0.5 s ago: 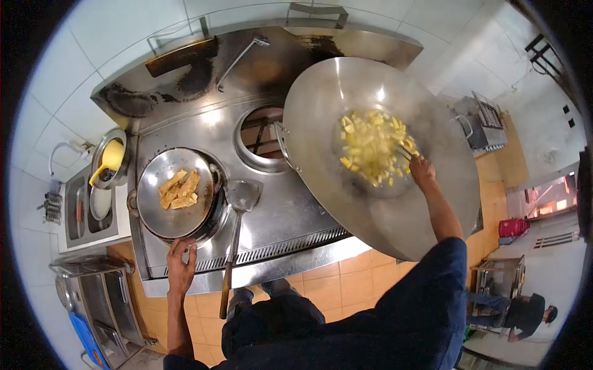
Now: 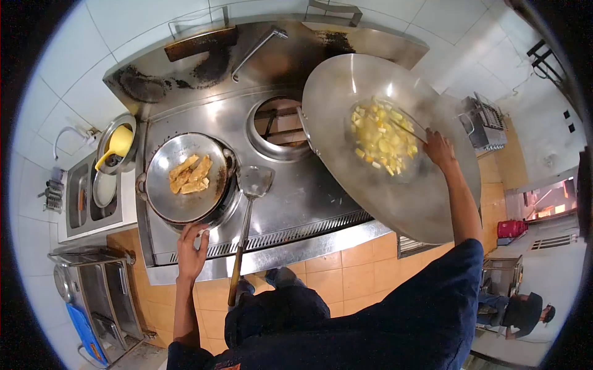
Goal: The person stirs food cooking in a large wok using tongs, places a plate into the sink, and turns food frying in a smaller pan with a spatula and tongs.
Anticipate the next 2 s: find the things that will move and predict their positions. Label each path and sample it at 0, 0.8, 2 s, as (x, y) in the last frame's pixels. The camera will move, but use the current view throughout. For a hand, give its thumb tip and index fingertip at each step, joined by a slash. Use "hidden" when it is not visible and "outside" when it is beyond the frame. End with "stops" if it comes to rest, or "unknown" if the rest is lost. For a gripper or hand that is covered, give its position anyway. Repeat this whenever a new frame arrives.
metal tongs with red handles: (411, 127) (418, 162) (117, 256)
left hand: (206, 232)/(205, 227) (145, 257)/(147, 252) (135, 269)/(141, 265)
right hand: (427, 141)/(429, 129) (419, 186)/(431, 188) (138, 288)/(136, 262)

